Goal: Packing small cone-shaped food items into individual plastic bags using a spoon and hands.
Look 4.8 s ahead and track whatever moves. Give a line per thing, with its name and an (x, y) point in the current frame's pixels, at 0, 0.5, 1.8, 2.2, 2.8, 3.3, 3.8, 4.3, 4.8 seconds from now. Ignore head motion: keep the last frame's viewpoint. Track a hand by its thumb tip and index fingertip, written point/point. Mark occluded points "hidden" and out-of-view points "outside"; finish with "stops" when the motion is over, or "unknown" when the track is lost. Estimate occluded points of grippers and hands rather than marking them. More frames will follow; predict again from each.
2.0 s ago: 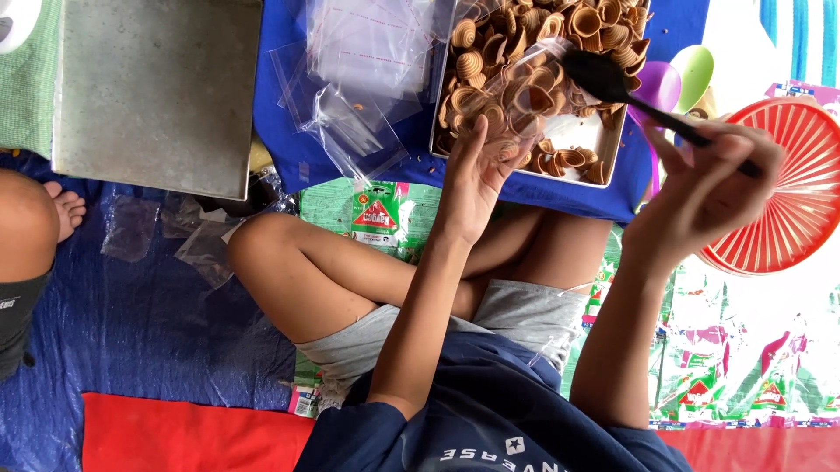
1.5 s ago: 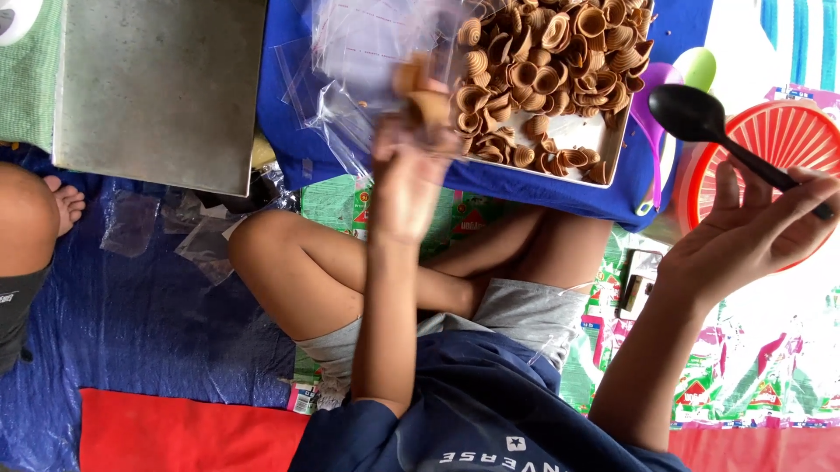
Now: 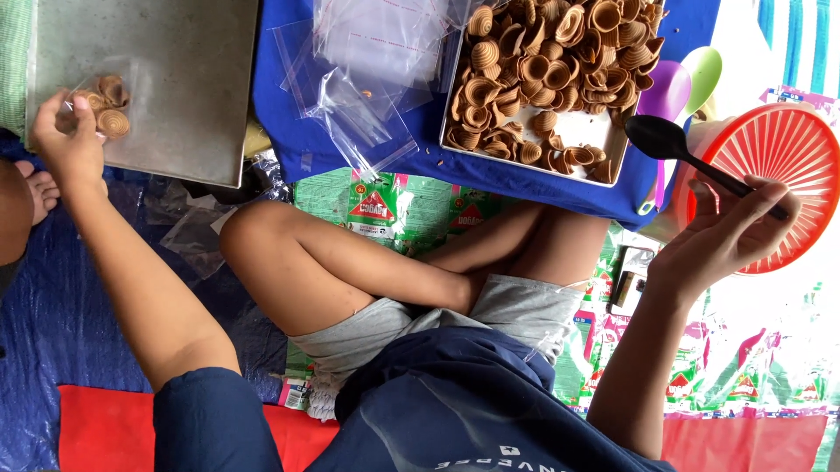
black plastic spoon: (693, 161) (690, 164) (662, 219) (552, 227) (559, 222) (606, 221) (665, 220) (542, 216) (563, 220)
small clear plastic bag: (360, 122) (360, 122) (409, 178) (469, 225) (489, 225) (477, 198) (471, 186) (506, 200) (490, 173)
left hand: (81, 101)/(68, 91) (72, 87)/(36, 72) (406, 215)/(384, 180) (469, 242)/(447, 198) (438, 218)/(431, 200) (448, 197)/(450, 184) (452, 193)/(446, 183) (471, 197)/(478, 174) (440, 167)/(459, 174)
right hand: (774, 200)/(764, 182) (765, 202)/(757, 184) (781, 214)/(729, 203) (501, 223)/(505, 202) (513, 208)/(518, 197) (608, 180)/(584, 162) (807, 279)/(762, 245) (601, 219)/(569, 214) (621, 258)/(593, 259)

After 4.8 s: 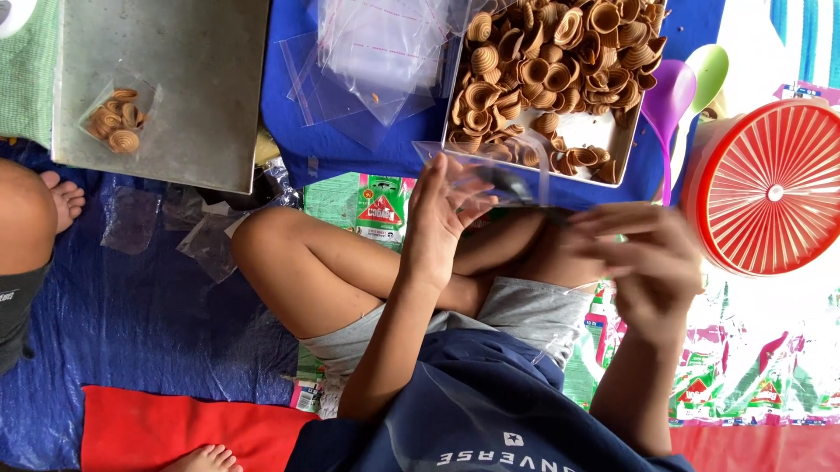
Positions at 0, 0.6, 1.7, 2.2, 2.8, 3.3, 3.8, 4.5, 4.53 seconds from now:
black plastic spoon: (558, 214) (670, 166) (561, 135) (597, 128) (637, 133) (672, 138) (574, 156) (591, 142) (597, 142)
small clear plastic bag: (488, 170) (460, 158) (464, 153) (485, 143) (500, 135) (496, 129) (478, 131) (487, 133) (488, 133)
left hand: (437, 164)/(457, 171) (411, 162)/(431, 160) (420, 150)/(437, 164) (440, 149)/(457, 153) (467, 144)/(478, 130) (452, 140)/(469, 125) (432, 138)/(449, 129) (443, 141)/(462, 135) (445, 145)/(465, 134)
right hand: (615, 251)/(589, 253) (728, 151)/(711, 157) (615, 127)/(593, 133) (666, 127)/(644, 129) (731, 128)/(708, 131) (760, 155)/(731, 154) (639, 142)/(617, 153) (657, 136)/(634, 143) (661, 136)/(639, 143)

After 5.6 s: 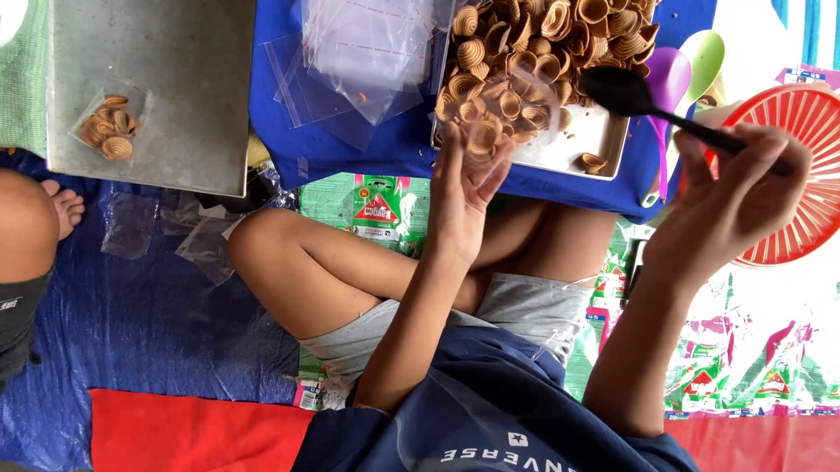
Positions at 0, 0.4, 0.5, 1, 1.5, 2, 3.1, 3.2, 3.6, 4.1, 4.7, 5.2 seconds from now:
black plastic spoon: (672, 119) (617, 131) (598, 129) (541, 132) (555, 130) (604, 121) (657, 126) (635, 148) (593, 159) (589, 144) (563, 134) (558, 126)
small clear plastic bag: (496, 115) (472, 115) (474, 115) (469, 114) (469, 115) (473, 117) (480, 111) (475, 111) (462, 109) stops
left hand: (452, 139)/(476, 114) (425, 137)/(450, 117) (431, 139)/(448, 118) (427, 131)/(437, 115) (429, 131)/(438, 115) (440, 134)/(455, 120) (440, 140)/(454, 121) (435, 140)/(447, 121) (423, 143)/(434, 121) (421, 136)/(426, 122) stops
right hand: (764, 145)/(742, 136) (673, 129)/(657, 131) (655, 125)/(638, 128) (594, 120)/(574, 131) (613, 121)/(591, 128) (668, 119)/(645, 123) (734, 125)/(710, 125) (701, 133)/(682, 137) (666, 153)/(647, 157) (654, 159)/(631, 159) (627, 128)/(604, 135) (616, 126)/(594, 130)

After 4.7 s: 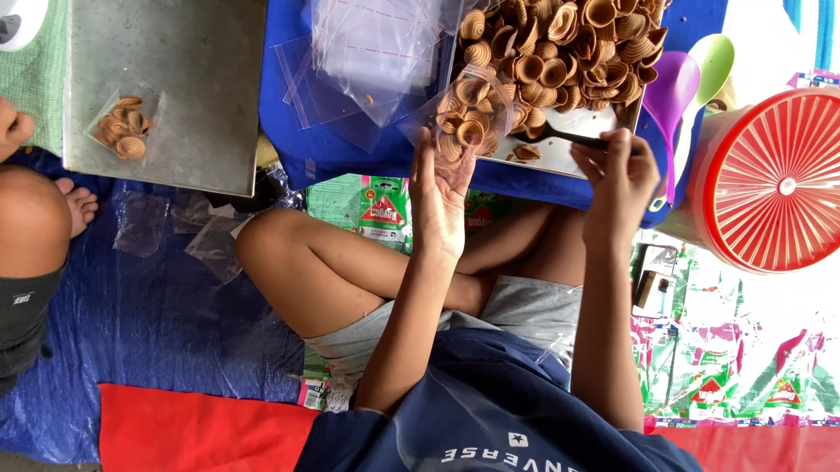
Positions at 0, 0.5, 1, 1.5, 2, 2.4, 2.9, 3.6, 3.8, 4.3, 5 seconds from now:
black plastic spoon: (567, 136) (562, 129) (629, 118) (610, 113) (609, 117) (682, 114) (715, 134) (680, 131) (674, 133) (666, 135) (664, 137)
small clear plastic bag: (466, 115) (471, 114) (482, 109) (501, 130) (510, 117) (521, 120) (322, 116) (178, 38) (190, 37) (114, 88) (105, 106)
left hand: (424, 136)/(430, 123) (428, 134)/(436, 125) (442, 134)/(457, 118) (465, 133)/(483, 120) (486, 149)/(484, 139) (489, 161)/(488, 110) (318, 159)/(342, 96) (210, 64)/(203, 48) (216, 35)/(188, 15) (132, 86)/(117, 87) (155, 92)/(120, 80)
right hand: (631, 131)/(608, 138) (620, 129)/(598, 133) (700, 123)/(678, 130) (699, 113)/(678, 115) (693, 134)/(666, 131) (810, 168)/(786, 146) (818, 183)/(811, 160) (774, 159)/(761, 147) (768, 156)/(753, 148) (751, 156)/(736, 146) (748, 156)/(731, 146)

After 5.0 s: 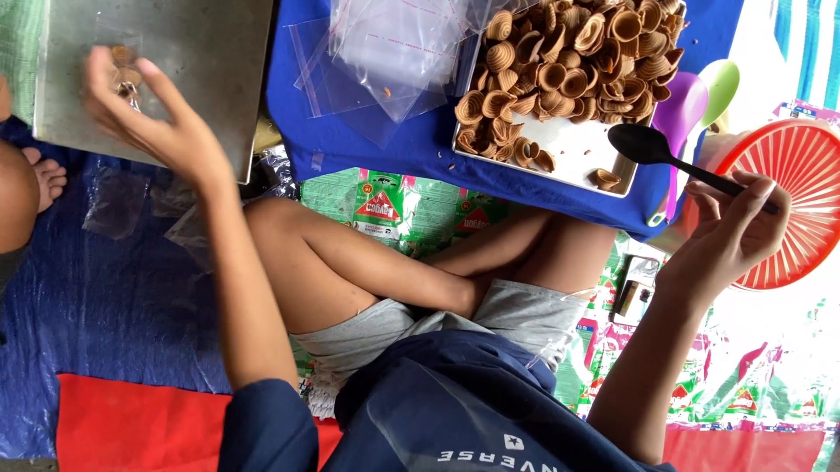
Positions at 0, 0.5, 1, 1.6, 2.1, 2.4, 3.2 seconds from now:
black plastic spoon: (682, 165) (688, 168) (682, 170) (676, 176) (629, 233) (588, 253) (618, 228)
small clear plastic bag: (333, 69) (333, 69) (334, 92) (328, 128) (432, 154) (522, 180) (514, 197)
left hand: (150, 70)/(110, 54) (392, 66)/(337, 47) (347, 100)/(303, 59) (324, 153)/(325, 138) (435, 198)/(433, 186) (481, 206)/(512, 207) (498, 205)/(495, 178)
right hand: (765, 192)/(745, 179) (774, 198)/(751, 182) (762, 191)/(737, 177) (761, 199)/(730, 188) (710, 202)/(674, 196) (601, 225)/(567, 182) (554, 211)/(573, 206)

